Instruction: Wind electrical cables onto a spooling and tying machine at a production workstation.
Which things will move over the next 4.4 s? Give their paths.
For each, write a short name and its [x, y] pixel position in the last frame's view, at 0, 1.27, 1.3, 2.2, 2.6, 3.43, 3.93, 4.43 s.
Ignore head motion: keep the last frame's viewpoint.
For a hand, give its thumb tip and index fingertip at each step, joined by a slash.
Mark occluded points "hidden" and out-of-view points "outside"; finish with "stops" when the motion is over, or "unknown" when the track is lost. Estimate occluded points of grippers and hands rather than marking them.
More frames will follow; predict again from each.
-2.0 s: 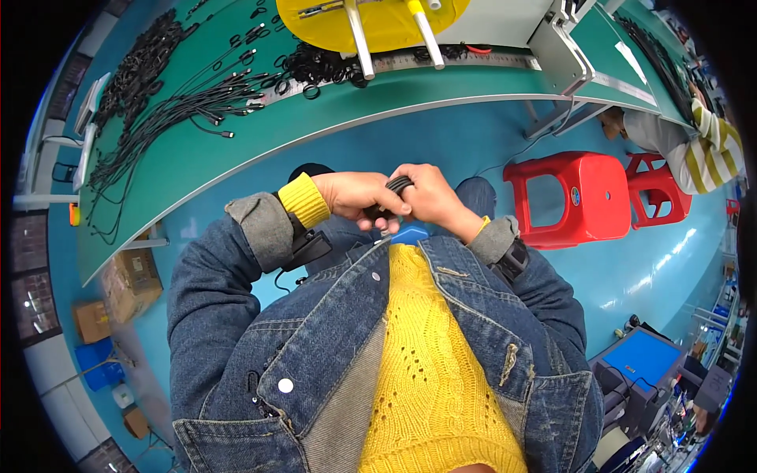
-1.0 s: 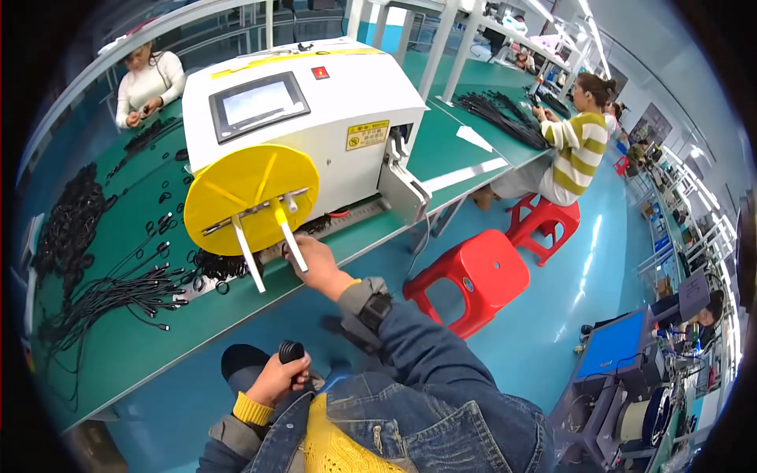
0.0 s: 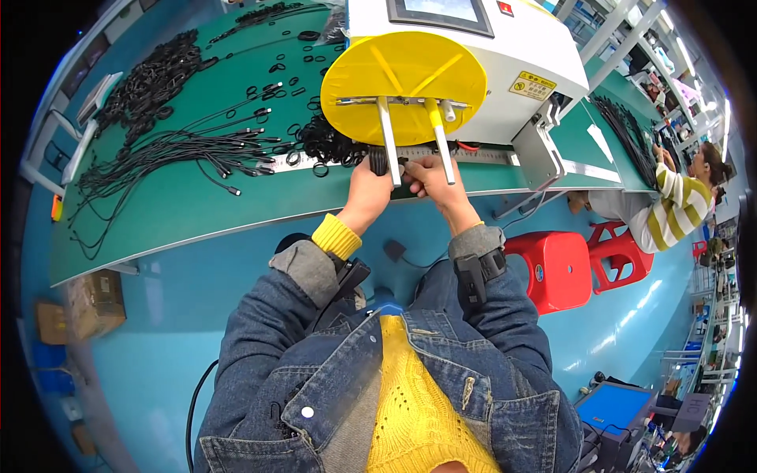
black cable: [378, 163] [367, 158] [366, 158] [352, 190] [357, 206] [376, 229] [371, 243] [366, 254]
small black elastic band: [402, 169] hidden hidden [379, 195] [393, 221] [396, 221] hidden hidden
left hand: [399, 166]/[392, 171] [386, 162]/[379, 161] [385, 160]/[378, 161] [374, 198]/[372, 195] [381, 218]/[380, 217] [397, 256]/[393, 245] [398, 263]/[398, 249] [381, 263]/[382, 269]
right hand: [411, 164]/[409, 170] [410, 159]/[410, 164] [415, 157]/[414, 161] [382, 190]/[382, 198] [399, 221]/[386, 217] [405, 235]/[396, 221] [361, 237]/[383, 235] [361, 228]/[372, 248]

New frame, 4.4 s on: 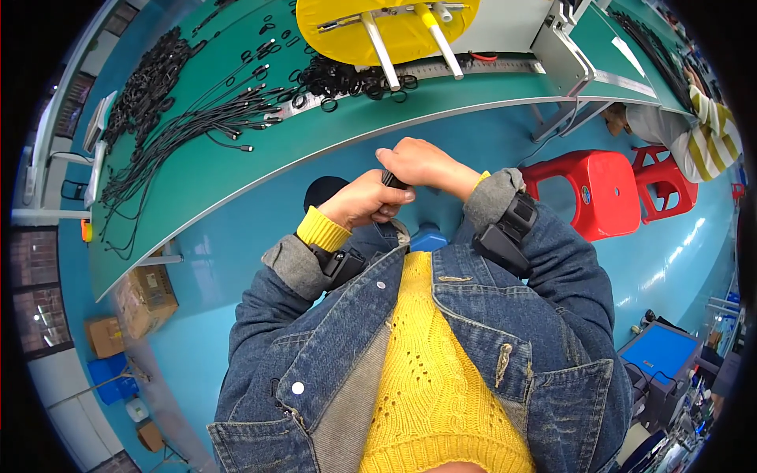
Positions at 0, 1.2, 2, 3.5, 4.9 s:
black cable: [393, 182] [178, 83] hidden hidden hidden
black cable: hidden hidden [211, 112] [362, 26] [418, 42]
left hand: [409, 189]/[412, 196] [192, 99]/[196, 98] [212, 112]/[209, 97] [349, 47]/[349, 36] [406, 61]/[396, 25]
right hand: [382, 156]/[400, 176] [422, 206]/[429, 210] [430, 157]/[425, 149] [473, 124]/[479, 129] [421, 75]/[444, 50]

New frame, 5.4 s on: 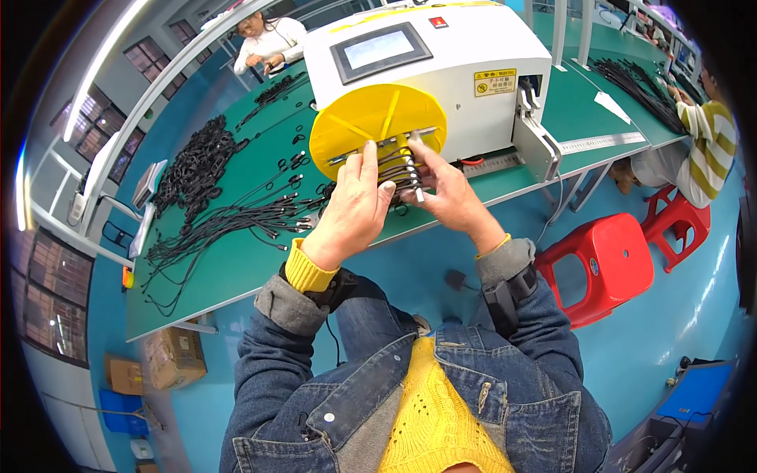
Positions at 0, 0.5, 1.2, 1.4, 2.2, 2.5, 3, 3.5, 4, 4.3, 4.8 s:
black cable: [399, 171] [411, 193] [405, 298] [409, 294] [408, 300] [408, 299] [380, 273] [362, 262] [406, 284] [408, 284] [409, 278]
small black elastic band: hidden hidden hidden hidden hidden hidden [399, 211] [390, 288] [396, 264] [402, 295] hidden
left hand: [390, 186]/[374, 154] [407, 211]/[391, 207] [425, 269]/[429, 291] [428, 283]/[424, 301] [419, 311]/[420, 319] [418, 315]/[415, 319] [402, 278]/[397, 284] [385, 265]/[383, 269] [414, 300]/[409, 284] [415, 295]/[410, 268] [420, 293]/[416, 282]
right hand: [397, 202]/[412, 149] [412, 202]/[427, 181] [417, 281]/[420, 270] [417, 283]/[422, 273] [421, 291]/[418, 286] [416, 293]/[411, 285] [401, 217]/[403, 216] [409, 301]/[403, 306] [413, 298]/[396, 257] [410, 293]/[404, 267] [391, 277]/[403, 271]

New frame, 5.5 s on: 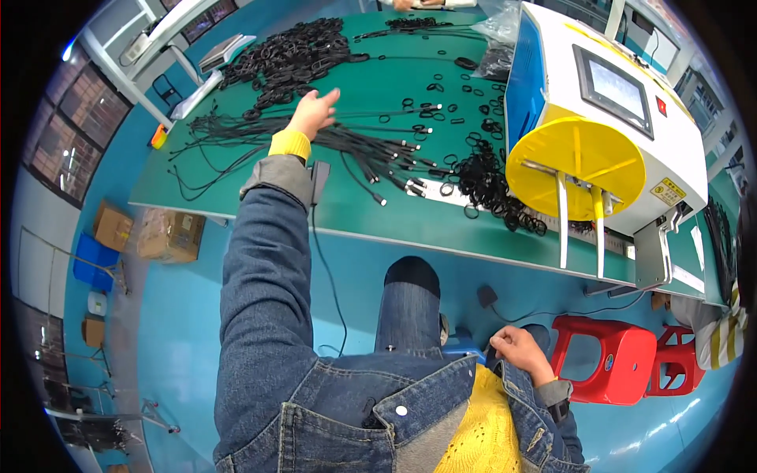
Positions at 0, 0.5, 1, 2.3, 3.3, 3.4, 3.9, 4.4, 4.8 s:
black cable: [349, 115] [357, 117] [359, 151] [536, 173] [565, 209] [566, 207] [572, 214] [566, 213] [565, 220]
left hand: [338, 94]/[334, 93] [363, 115]/[362, 112] [363, 151]/[373, 142] [549, 190]/[554, 181] [544, 216]/[549, 199] [541, 219]/[548, 201] [558, 236]/[567, 214] [562, 231]/[567, 196] [563, 231]/[571, 185]
right hand: [494, 340]/[497, 343] [500, 342]/[502, 345] [513, 324]/[518, 316] [586, 210]/[591, 207] [543, 322]/[539, 322] [543, 324]/[538, 323] [553, 312]/[550, 310] [566, 242]/[606, 204] [562, 249]/[602, 194]

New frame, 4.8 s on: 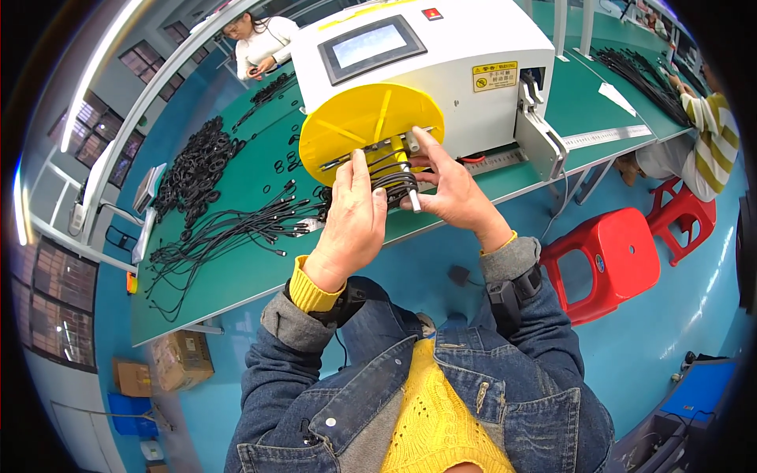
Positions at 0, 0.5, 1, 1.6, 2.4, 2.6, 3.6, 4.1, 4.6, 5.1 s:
black cable: [394, 180] [404, 182] [416, 286] [412, 286] [417, 302] [417, 306] [411, 311] [410, 289] [409, 267] [394, 232]
left hand: [380, 193]/[362, 155] [396, 200]/[381, 194] [419, 274]/[409, 259] [420, 307]/[412, 297] [426, 327]/[420, 326] [427, 327]/[420, 329] [423, 326]/[416, 331] [432, 314]/[428, 311] [422, 276]/[417, 284] [414, 237]/[413, 244]
right hand: [403, 204]/[416, 135] [402, 193]/[413, 173] [427, 269]/[430, 257] [421, 284]/[425, 272] [414, 295]/[413, 287] [419, 298]/[414, 289] [416, 307]/[411, 296] [407, 292]/[419, 284] [422, 195]/[422, 189] [436, 190]/[438, 189]

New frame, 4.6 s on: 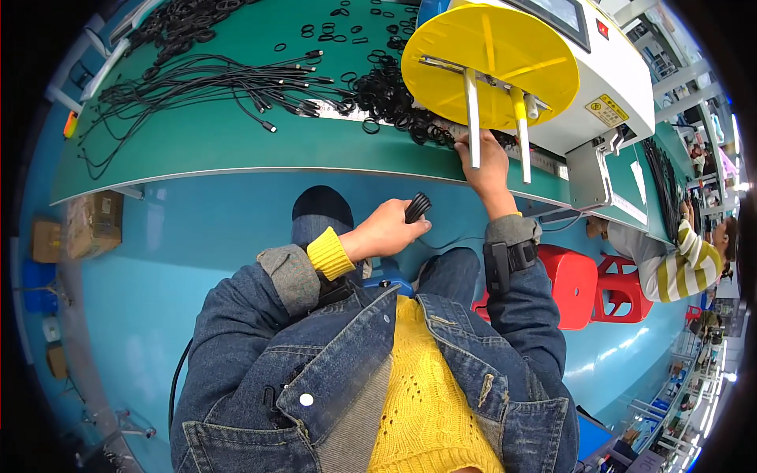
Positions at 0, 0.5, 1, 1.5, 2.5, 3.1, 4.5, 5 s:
black cable: [416, 209] [424, 167] [412, 198] [421, 247] [421, 229] hidden hidden hidden
black cable: hidden hidden hidden hidden hidden hidden [333, 137] [465, 87]
small black elastic band: hidden [483, 143] [431, 228] [458, 227] hidden hidden hidden hidden
left hand: [427, 226]/[415, 231] [445, 184]/[438, 190] [434, 224]/[427, 229] [435, 263]/[432, 271] [425, 256]/[429, 248] [410, 262]/[402, 258] [333, 140]/[352, 128] [468, 97]/[473, 89]
right hand: [460, 144]/[462, 139] [481, 150]/[481, 150] [445, 244]/[438, 244] [462, 244]/[453, 221] [428, 219]/[430, 219] [386, 232]/[402, 232] [484, 215]/[517, 189] [514, 137]/[522, 129]

